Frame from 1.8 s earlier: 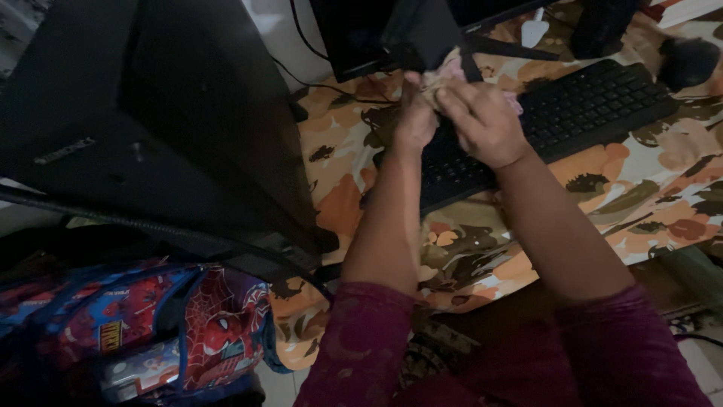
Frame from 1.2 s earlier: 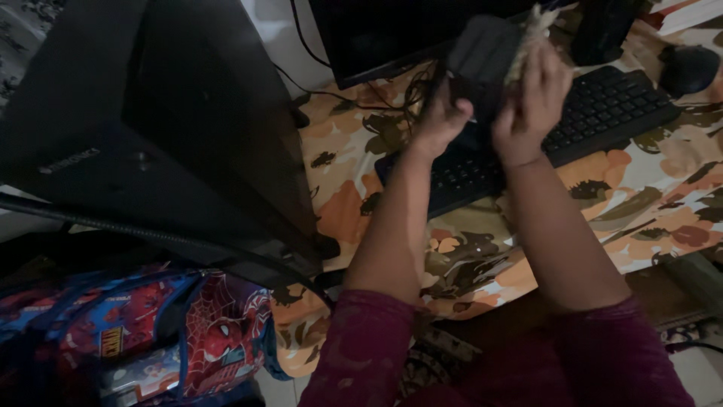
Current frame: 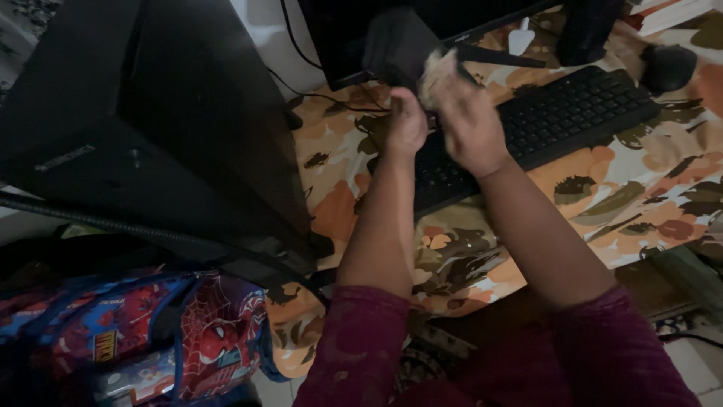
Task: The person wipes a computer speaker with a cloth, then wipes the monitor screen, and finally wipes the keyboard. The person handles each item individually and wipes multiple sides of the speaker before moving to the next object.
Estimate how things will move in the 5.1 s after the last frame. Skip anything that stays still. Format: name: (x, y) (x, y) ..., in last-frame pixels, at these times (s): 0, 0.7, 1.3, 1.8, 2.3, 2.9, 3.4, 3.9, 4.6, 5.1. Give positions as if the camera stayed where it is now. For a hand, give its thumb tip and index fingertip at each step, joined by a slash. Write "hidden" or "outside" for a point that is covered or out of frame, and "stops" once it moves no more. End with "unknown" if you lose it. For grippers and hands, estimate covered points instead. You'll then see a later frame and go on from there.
black computer speaker: (412, 59) (440, 68) (399, 65) (420, 62) (465, 69) (401, 71) (415, 76) (426, 79) (442, 79) (423, 71)
yellow and pink patterned cloth: (437, 77) (468, 115) (479, 103) (464, 121) (478, 129) (471, 117) (473, 125) (473, 136) (475, 137) (490, 113)
left hand: (406, 87)/(419, 74) (428, 96)/(415, 59) (390, 89)/(381, 62) (429, 91)/(399, 55) (457, 109)/(438, 48) (407, 77)/(389, 68) (441, 83)/(420, 74) (458, 89)/(429, 74) (456, 84)/(439, 61) (408, 85)/(393, 70)
right hand: (451, 112)/(436, 86) (469, 81)/(472, 64) (494, 76)/(494, 58) (460, 102)/(464, 90) (492, 78)/(495, 65) (479, 84)/(478, 71) (484, 78)/(489, 69) (472, 91)/(480, 94) (483, 84)/(490, 91) (513, 69)/(512, 67)

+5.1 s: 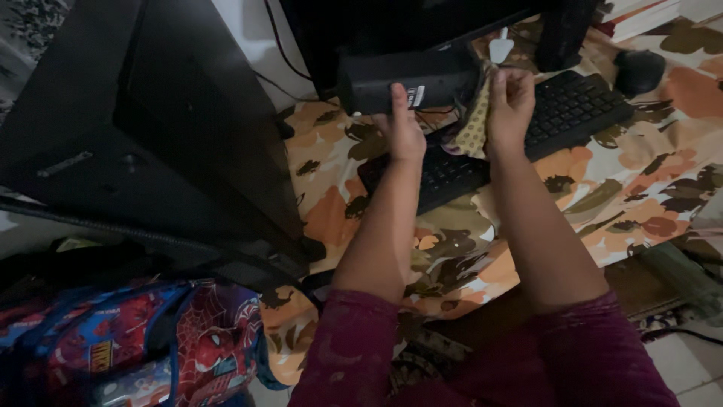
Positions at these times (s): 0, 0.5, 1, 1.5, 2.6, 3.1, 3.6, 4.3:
black computer speaker: (409, 80) (415, 72) (389, 77) (380, 84) (402, 77) (408, 74) (408, 76) (422, 68)
yellow and pink patterned cloth: (473, 119) (461, 137) (440, 137) (448, 126) (447, 127) (445, 131) (444, 142) (442, 144)
left hand: (394, 93)/(381, 79) (388, 86)/(388, 78) (399, 79)/(392, 69) (363, 89)/(375, 70) (387, 73)/(392, 71) (393, 71)/(399, 70) (395, 72)/(397, 76) (409, 72)/(403, 59)
right hand: (493, 77)/(491, 76) (479, 89)/(482, 58) (449, 110)/(464, 60) (457, 111)/(456, 93) (452, 117)/(449, 102) (446, 117)/(438, 107) (445, 110)/(452, 110) (461, 129)/(467, 131)

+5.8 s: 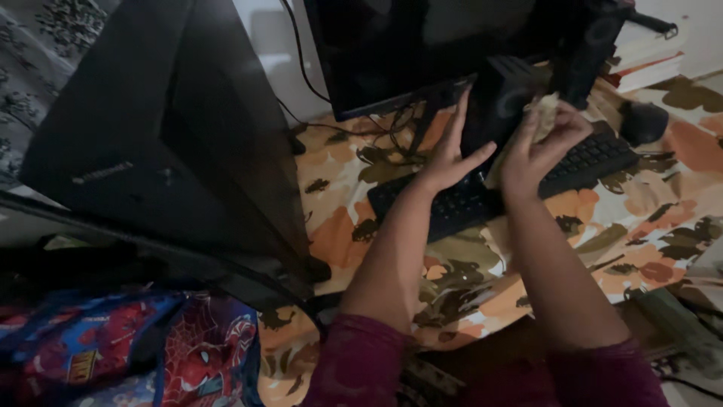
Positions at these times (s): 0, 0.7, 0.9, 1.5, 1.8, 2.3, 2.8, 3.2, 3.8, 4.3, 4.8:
black computer speaker: (495, 116) (462, 91) (467, 110) (453, 110) (458, 99) (461, 101) (452, 126) (454, 125) (456, 124) (446, 117) (438, 112)
yellow and pink patterned cloth: (540, 116) (455, 105) (500, 94) (482, 72) (436, 124) (437, 129) (476, 156) (483, 120) (481, 137) (474, 179) (471, 183)
left hand: (493, 146)/(466, 88) (455, 123)/(428, 82) (464, 127)/(440, 83) (462, 136)/(428, 85) (454, 151)/(444, 114) (452, 163)/(443, 114) (453, 166)/(431, 99) (451, 165)/(434, 98) (452, 164)/(432, 95) (446, 156)/(424, 90) (441, 150)/(416, 86)
right hand: (533, 112)/(555, 111) (459, 120)/(453, 106) (500, 102)/(508, 84) (483, 106)/(479, 85) (449, 144)/(435, 133) (453, 151)/(437, 136) (485, 128)/(480, 112) (489, 123)/(488, 99) (490, 130)/(484, 108) (475, 143)/(464, 140) (468, 153)/(461, 157)

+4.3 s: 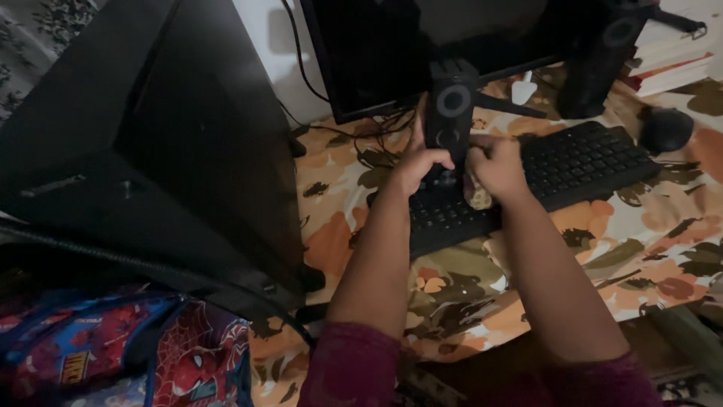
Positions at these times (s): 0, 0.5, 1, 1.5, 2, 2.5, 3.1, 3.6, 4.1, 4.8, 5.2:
black computer speaker: (448, 122) (441, 117) (463, 130) (449, 128) (458, 136) (456, 131) (460, 138) (474, 137) (470, 141) (469, 139) (463, 137)
yellow and pink patterned cloth: (477, 187) (473, 190) (486, 135) (458, 104) (452, 97) (458, 105) (467, 105) (537, 144) (599, 178) (477, 113) (468, 146)
left hand: (447, 162)/(426, 93) (443, 156)/(418, 90) (458, 158)/(447, 103) (452, 157)/(419, 104) (452, 160)/(451, 108) (450, 154)/(442, 100) (455, 160)/(445, 106) (462, 158)/(461, 113) stops
right hand: (478, 149)/(466, 146) (471, 159)/(464, 163) (481, 146)/(496, 114) (473, 128)/(453, 112) (476, 115)/(457, 107) (485, 120)/(462, 105) (483, 124)/(463, 116) (529, 108)/(521, 89) (505, 158)/(483, 148) (498, 126)/(478, 122) (495, 150)/(473, 151)

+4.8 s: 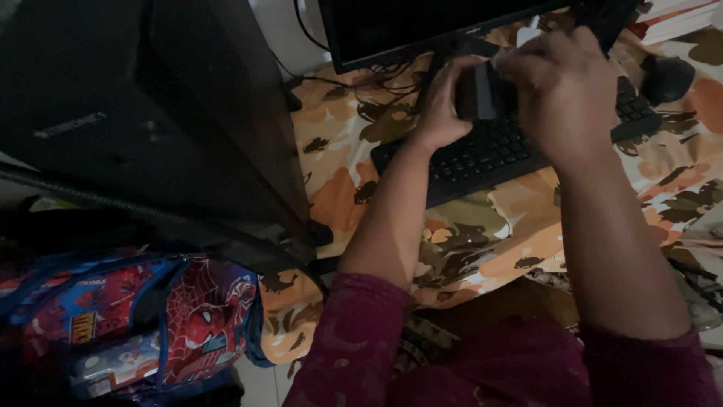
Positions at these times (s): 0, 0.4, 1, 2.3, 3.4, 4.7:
black computer speaker: (483, 93) (478, 90) (486, 89) (432, 71) (352, 58) (314, 45)
yellow and pink patterned cloth: (506, 59) (492, 98) (540, 120) (471, 75) (483, 111) (467, 132)
left hand: (474, 113)/(478, 61) (472, 113)/(480, 65) (479, 108)/(480, 59) (471, 91)/(461, 57) (370, 62)/(316, 30) outside
right hand: (528, 75)/(507, 70) (522, 103)/(498, 103) (525, 94)/(523, 86) (479, 99)/(478, 76) (489, 88)/(492, 67) (467, 102)/(478, 86)

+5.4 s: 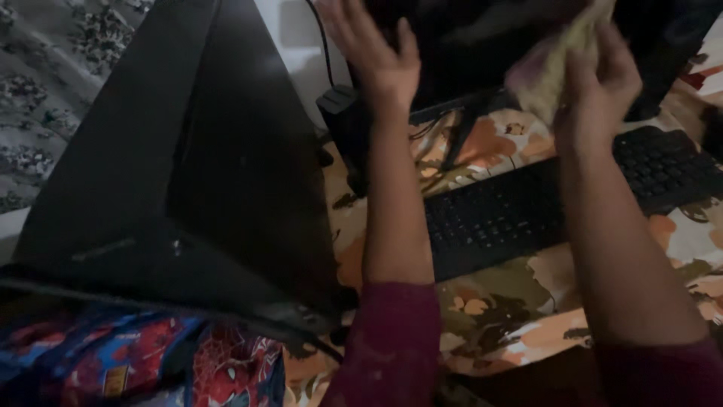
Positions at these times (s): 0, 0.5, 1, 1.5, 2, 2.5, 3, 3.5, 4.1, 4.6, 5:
yellow and pink patterned cloth: (556, 66) (466, 15) (403, 50) (487, 28) (530, 29) (551, 23) (394, 85) (464, 5) outside outside hidden
left hand: (403, 18)/outside (371, 22)/outside (374, 29)/outside (392, 23)/outside (401, 24)/outside (396, 28)/outside (362, 7)/outside (368, 16)/outside (361, 35)/outside stops
right hand: (570, 57)/(585, 31) (466, 65)/(468, 8) (426, 83)/(411, 60) (469, 65)/(471, 33) (472, 74)/(518, 27) (495, 62)/(532, 18) (422, 115)/(398, 84) (466, 75)/(454, 28) outside outside outside

